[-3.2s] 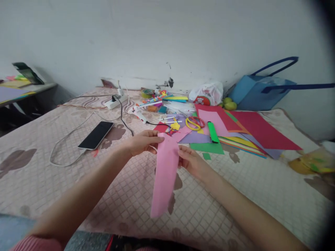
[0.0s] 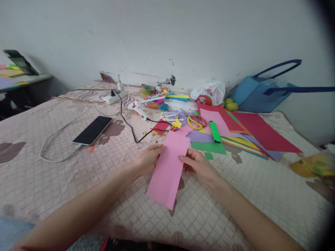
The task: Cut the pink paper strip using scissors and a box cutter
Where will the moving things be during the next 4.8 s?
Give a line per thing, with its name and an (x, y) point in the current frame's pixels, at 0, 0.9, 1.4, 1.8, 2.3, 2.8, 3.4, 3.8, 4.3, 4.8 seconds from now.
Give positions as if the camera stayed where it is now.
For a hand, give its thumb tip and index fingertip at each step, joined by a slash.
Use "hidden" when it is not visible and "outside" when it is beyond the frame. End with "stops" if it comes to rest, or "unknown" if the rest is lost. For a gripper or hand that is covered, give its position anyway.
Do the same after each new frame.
pink paper strip: (169, 169) (188, 162) (188, 161) (183, 161) (169, 159) (172, 161) (172, 168) (172, 179) (170, 182) (168, 185)
left hand: (169, 148)/(171, 149) (137, 133)/(135, 123) (105, 143)/(94, 151) (145, 149)/(144, 141) (180, 145)/(177, 144) (175, 145)/(174, 145) (170, 141)/(170, 145) (176, 154)/(174, 153) (177, 154)/(175, 155) (176, 157)/(173, 158)
right hand: (178, 156)/(180, 158) (190, 148)/(194, 150) (190, 147)/(194, 150) (187, 148)/(191, 152) (183, 153)/(177, 152) (180, 153)/(183, 156) (179, 158)/(182, 159) (180, 154)/(181, 155) (180, 154)/(180, 155) (204, 136)/(204, 140)

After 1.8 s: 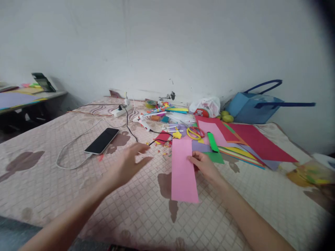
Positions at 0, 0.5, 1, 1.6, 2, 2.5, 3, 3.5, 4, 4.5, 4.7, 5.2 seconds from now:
pink paper strip: (183, 169) (171, 166) (173, 169) (174, 176) (174, 186) (171, 189) (170, 192) (169, 192) (169, 192) (169, 191) (168, 193) (168, 193)
green and black box cutter: (213, 142) (213, 142) (213, 142) (213, 142) (213, 142) (213, 142) (213, 142) (212, 141) (211, 139) (214, 152) (211, 151) (211, 169)
left hand: (150, 157)/(149, 150) (180, 153)/(178, 153) (176, 154)/(175, 154) (172, 150)/(171, 155) (177, 162)/(175, 162) (178, 162)/(176, 163) (177, 165)/(174, 167) stops
right hand: (187, 157)/(190, 161) (183, 161)/(178, 160) (180, 161)/(184, 164) (179, 166)/(183, 167) (180, 162)/(181, 164) (180, 162)/(181, 163) (202, 146)/(203, 150) (202, 134)/(203, 132) (208, 139)/(213, 134) (213, 146)/(209, 143) (205, 152)/(204, 147) (197, 166)/(195, 160)

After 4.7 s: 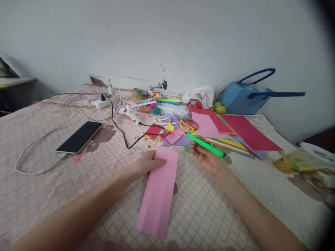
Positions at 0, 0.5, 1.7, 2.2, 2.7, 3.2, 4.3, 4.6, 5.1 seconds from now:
pink paper strip: (160, 192) (159, 192) (150, 204) (151, 218) (150, 208) stops
green and black box cutter: (206, 145) (204, 164) (199, 162) (190, 160) (188, 160) (187, 162) (186, 164) (187, 165) (190, 166)
left hand: (169, 163)/(165, 162) (169, 164)/(166, 165) (158, 172)/(160, 158) (167, 204)/(177, 195) (167, 196)/(174, 186) (168, 178)/(171, 168) stops
right hand: (199, 146)/(199, 140) (190, 161)/(189, 155) (186, 165)/(184, 159) (181, 166)/(178, 162) (180, 168)/(176, 162) (178, 168)/(174, 167) (177, 169)/(172, 168) (177, 170)/(173, 168) (180, 169)/(176, 163)

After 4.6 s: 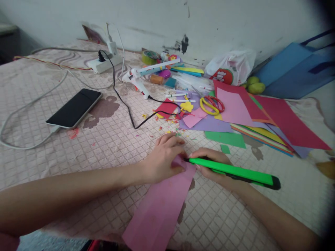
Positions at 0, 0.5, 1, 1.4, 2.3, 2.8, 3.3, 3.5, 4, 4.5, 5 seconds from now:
pink paper strip: (160, 202) (160, 202) (160, 202) (162, 203) (182, 207) (182, 203) stops
green and black box cutter: (233, 172) (245, 176) (249, 175) (246, 173) (230, 170) (228, 169) (223, 159) (222, 158) (222, 158) (222, 159) (224, 161)
left hand: (183, 169)/(187, 159) (182, 170)/(186, 159) (181, 168)/(186, 158) (183, 168)/(187, 155) (180, 170)/(182, 158) stops
right hand: (196, 163)/(192, 160) (201, 163)/(197, 155) (207, 162)/(202, 155) (207, 161)/(202, 155) (194, 163)/(188, 157) (192, 163)/(186, 159) stops

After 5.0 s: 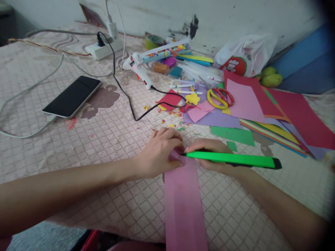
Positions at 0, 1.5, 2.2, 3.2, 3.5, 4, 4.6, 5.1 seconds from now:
pink paper strip: (183, 199) (183, 199) (183, 199) (183, 199) (183, 199) (183, 199) (188, 204) (191, 203)
green and black box cutter: (232, 159) (233, 162) (235, 165) (234, 164) (234, 164) (239, 162) (255, 168) (261, 165)
left hand: (181, 162)/(183, 154) (181, 162)/(183, 153) (180, 161)/(183, 154) (181, 162)/(183, 154) (181, 162)/(183, 154) (181, 162)/(184, 154) (181, 161)/(178, 149) (177, 162)/(193, 153)
right hand: (194, 159)/(187, 154) (194, 160)/(187, 154) (196, 159)/(188, 154) (194, 159)/(187, 154) (195, 159)/(187, 154) (197, 156)/(191, 152) (207, 158)/(203, 153) (211, 154)/(207, 148)

